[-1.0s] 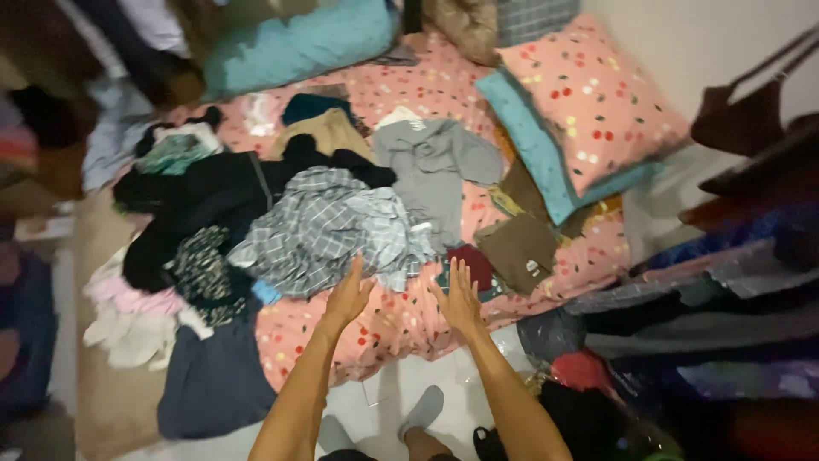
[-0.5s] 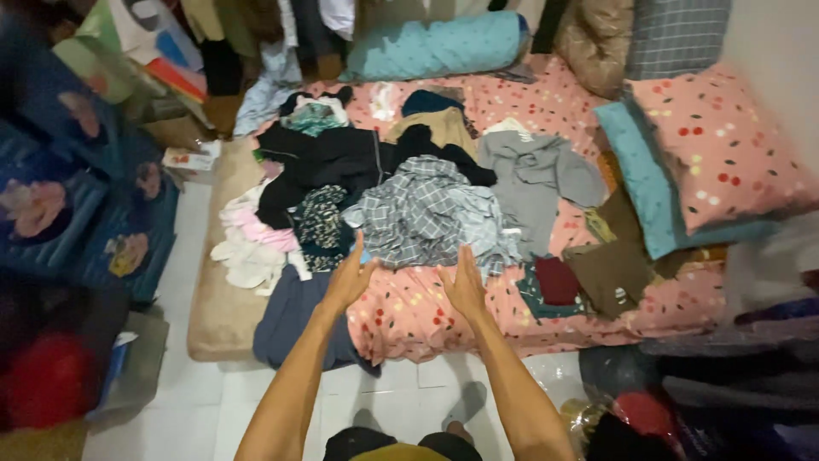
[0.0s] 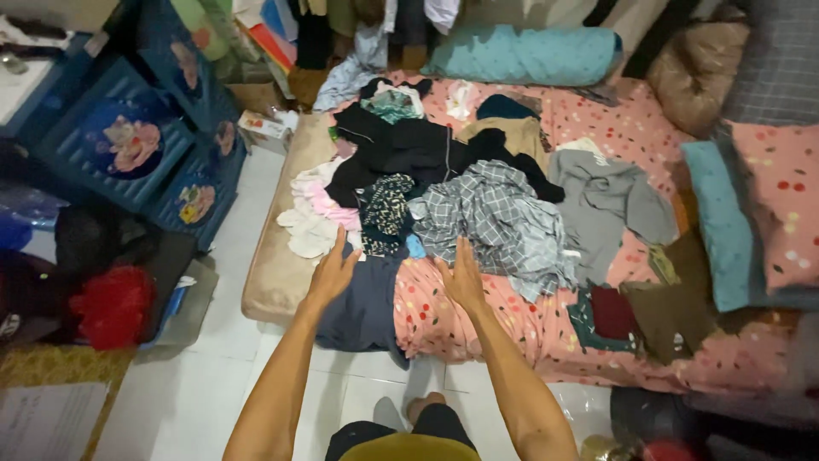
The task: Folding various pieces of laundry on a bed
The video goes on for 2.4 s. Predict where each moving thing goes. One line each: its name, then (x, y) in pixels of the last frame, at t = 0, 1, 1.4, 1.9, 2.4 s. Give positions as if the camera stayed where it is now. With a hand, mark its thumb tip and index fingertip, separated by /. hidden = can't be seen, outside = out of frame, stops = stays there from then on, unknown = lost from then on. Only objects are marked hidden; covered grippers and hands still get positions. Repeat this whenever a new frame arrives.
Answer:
left hand: (358, 254)/(338, 223) (327, 178)/(308, 153) (337, 161)/(323, 137) (343, 149)/(339, 127) (347, 176)/(342, 161)
right hand: (437, 261)/(462, 235) (409, 193)/(427, 176) (408, 188)/(430, 174) (397, 203)/(415, 196) (397, 215)/(413, 205)

